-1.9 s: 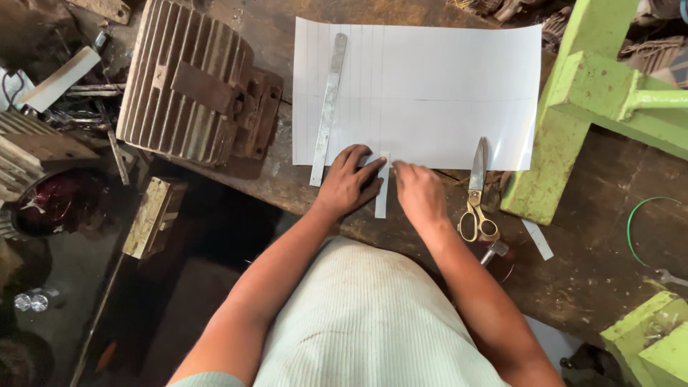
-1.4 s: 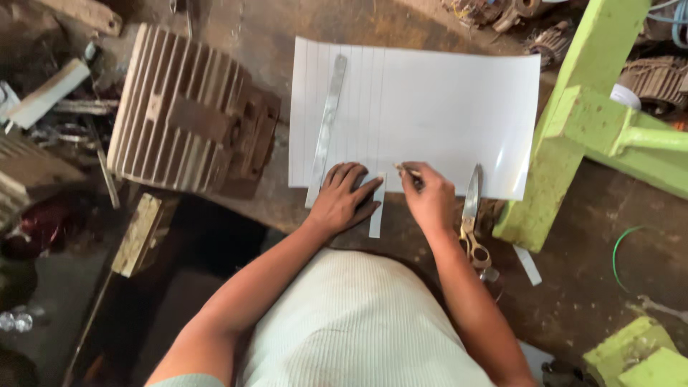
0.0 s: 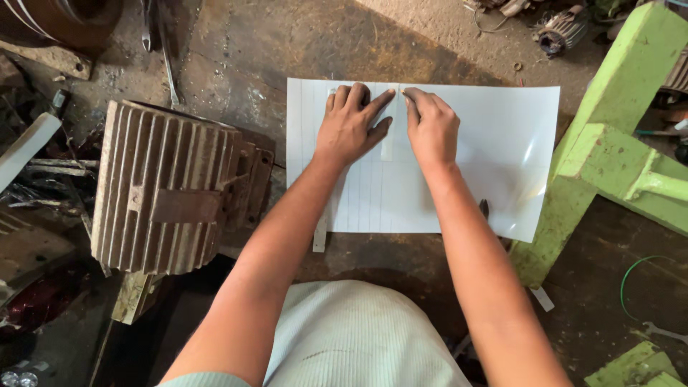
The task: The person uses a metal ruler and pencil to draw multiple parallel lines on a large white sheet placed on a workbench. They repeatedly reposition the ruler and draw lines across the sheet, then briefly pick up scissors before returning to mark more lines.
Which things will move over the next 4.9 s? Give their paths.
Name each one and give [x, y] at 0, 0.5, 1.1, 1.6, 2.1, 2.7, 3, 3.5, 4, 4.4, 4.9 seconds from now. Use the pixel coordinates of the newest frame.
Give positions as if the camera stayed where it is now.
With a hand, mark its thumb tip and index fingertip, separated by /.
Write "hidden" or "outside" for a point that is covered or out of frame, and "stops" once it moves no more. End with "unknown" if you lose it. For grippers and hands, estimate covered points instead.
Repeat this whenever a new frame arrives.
pencil: [407, 97] [409, 120] [430, 163] [425, 119] [410, 95] [431, 258] [426, 257] [417, 247] [406, 219] [435, 249] [431, 248]
small white paper strip: [389, 127] [390, 124] [400, 125] [401, 126] [400, 125] [396, 249] [394, 250] [393, 248] [394, 249] [401, 250] [404, 249]
left hand: [388, 122]/[392, 90] [388, 122]/[392, 91] [399, 122]/[402, 92] [398, 122]/[402, 92] [399, 122]/[403, 92] [394, 248]/[398, 223] [391, 249]/[395, 225] [390, 246]/[394, 222] [390, 248]/[395, 223] [399, 249]/[403, 225] [402, 248]/[405, 223]
right hand: [409, 101]/[410, 91] [409, 119]/[408, 111] [425, 161]/[426, 152] [422, 122]/[424, 111] [413, 102]/[413, 93] [429, 259]/[430, 248] [423, 258]/[425, 247] [416, 248]/[417, 238] [411, 228]/[409, 218] [433, 248]/[434, 238] [428, 248]/[431, 239]

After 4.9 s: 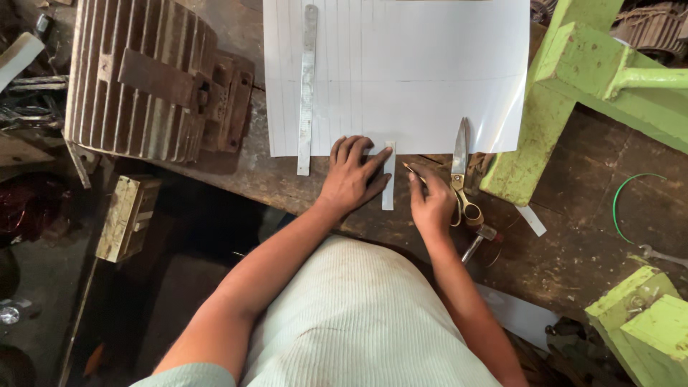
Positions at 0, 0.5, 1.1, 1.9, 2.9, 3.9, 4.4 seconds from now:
pencil: [415, 174] [401, 157] [417, 117] [418, 125] [410, 52] [421, 74] [414, 21]
small white paper strip: [389, 177] [389, 178] [385, 125] [389, 49] [389, 48] [400, 50] [401, 51]
left hand: [387, 177]/[388, 150] [388, 178]/[388, 150] [384, 124]/[387, 93] [387, 49]/[389, 13] [387, 50]/[390, 13] [398, 50]/[400, 13] [399, 52]/[402, 16]
right hand: [413, 174]/[415, 165] [401, 161]/[400, 151] [414, 115]/[414, 107] [414, 125]/[415, 117] [409, 54]/[407, 46] [418, 72]/[419, 66] [416, 24]/[416, 15]

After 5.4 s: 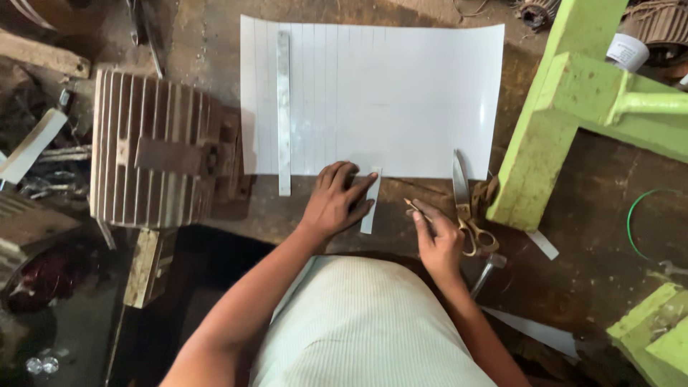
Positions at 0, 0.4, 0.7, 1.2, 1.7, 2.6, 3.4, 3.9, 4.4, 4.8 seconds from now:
metal ruler: [284, 113] [284, 113] [284, 113] [284, 113] [284, 113] [284, 113] [345, 120] [339, 100] stops
pencil: [419, 211] [415, 221] [407, 221] [394, 185] [386, 175] [387, 190] [361, 175] stops
small white paper strip: [371, 202] [369, 203] [370, 203] [370, 200] [370, 200] [381, 204] [410, 199] stops
left hand: [371, 203]/[374, 175] [370, 199]/[372, 173] [371, 198]/[372, 171] [372, 194]/[373, 167] [371, 196]/[373, 169] [304, 157]/[310, 130] [343, 145]/[351, 92] [341, 134]/[344, 59] stops
right hand: [416, 214]/[418, 201] [412, 223]/[414, 211] [403, 223]/[404, 212] [392, 185]/[395, 174] [388, 179]/[387, 169] [384, 199]/[386, 185] [343, 187]/[369, 176] stops

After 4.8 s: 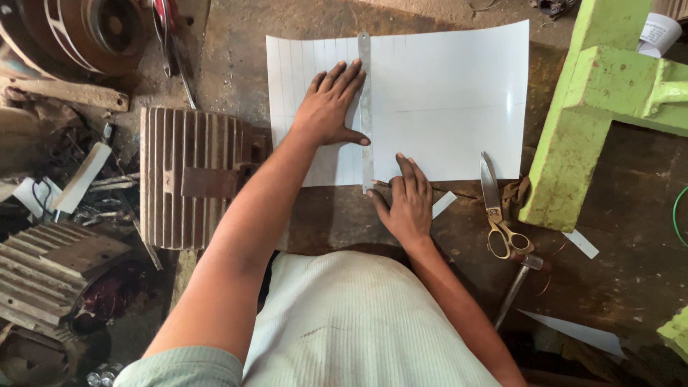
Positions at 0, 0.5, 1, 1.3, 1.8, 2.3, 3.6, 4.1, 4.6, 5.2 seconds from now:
pencil: [384, 184] [385, 185] [385, 185] [384, 185] [386, 185] [381, 151] [401, 192] [396, 182] stops
left hand: [366, 149]/[361, 70] [362, 159]/[361, 71] [363, 161]/[362, 70] [364, 161]/[362, 71] [364, 159]/[361, 71] [365, 159]/[366, 70] stops
right hand: [371, 192]/[394, 187] [374, 190]/[395, 185] [372, 192]/[394, 186] [371, 191]/[395, 187] [377, 191]/[397, 184] [385, 162]/[380, 148] [407, 201]/[412, 195] [383, 189]/[406, 181] stops

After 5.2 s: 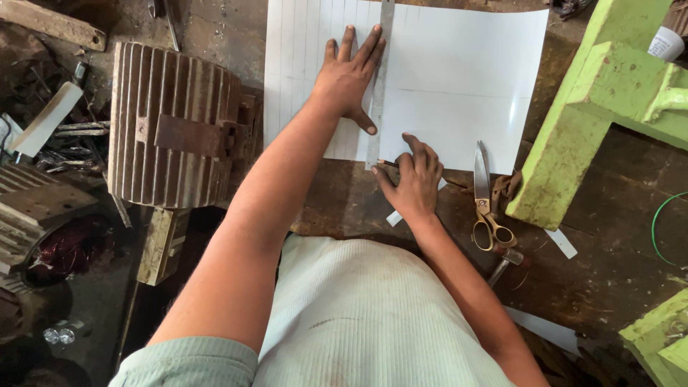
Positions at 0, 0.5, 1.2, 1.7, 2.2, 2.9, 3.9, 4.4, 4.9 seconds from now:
pencil: [390, 164] [390, 164] [399, 150] [388, 127] [390, 110] [387, 192] [396, 176] stops
left hand: [365, 136]/[380, 36] [365, 136]/[380, 37] [367, 137]/[381, 37] [368, 138]/[382, 39] [370, 141]/[384, 45] [371, 138]/[382, 41] stops
right hand: [376, 170]/[401, 165] [376, 171]/[400, 167] [397, 155]/[408, 153] [394, 138]/[390, 128] [391, 121]/[389, 101] [391, 201]/[396, 192] [387, 175]/[406, 174] stops

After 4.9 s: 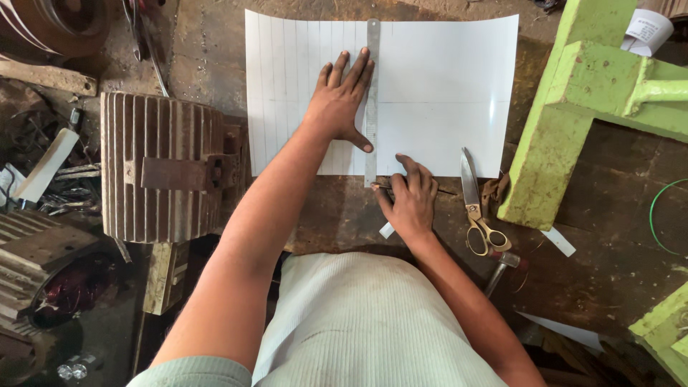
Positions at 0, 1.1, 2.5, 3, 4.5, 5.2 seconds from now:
metal ruler: [372, 103] [374, 101] [374, 104] [374, 87] stops
pencil: [384, 187] [387, 145] [406, 168] [396, 159] [394, 161] [394, 122]
large white sheet: [380, 100] [380, 100] [380, 102] [371, 87] stops
left hand: [364, 154]/[368, 61] [365, 157]/[369, 61] [367, 156]/[369, 62] [368, 137]/[367, 42] stops
right hand: [377, 190]/[394, 186] [390, 153]/[388, 142] [411, 169]/[417, 167] [379, 171]/[401, 158] [377, 171]/[400, 159] [394, 123]/[396, 118]

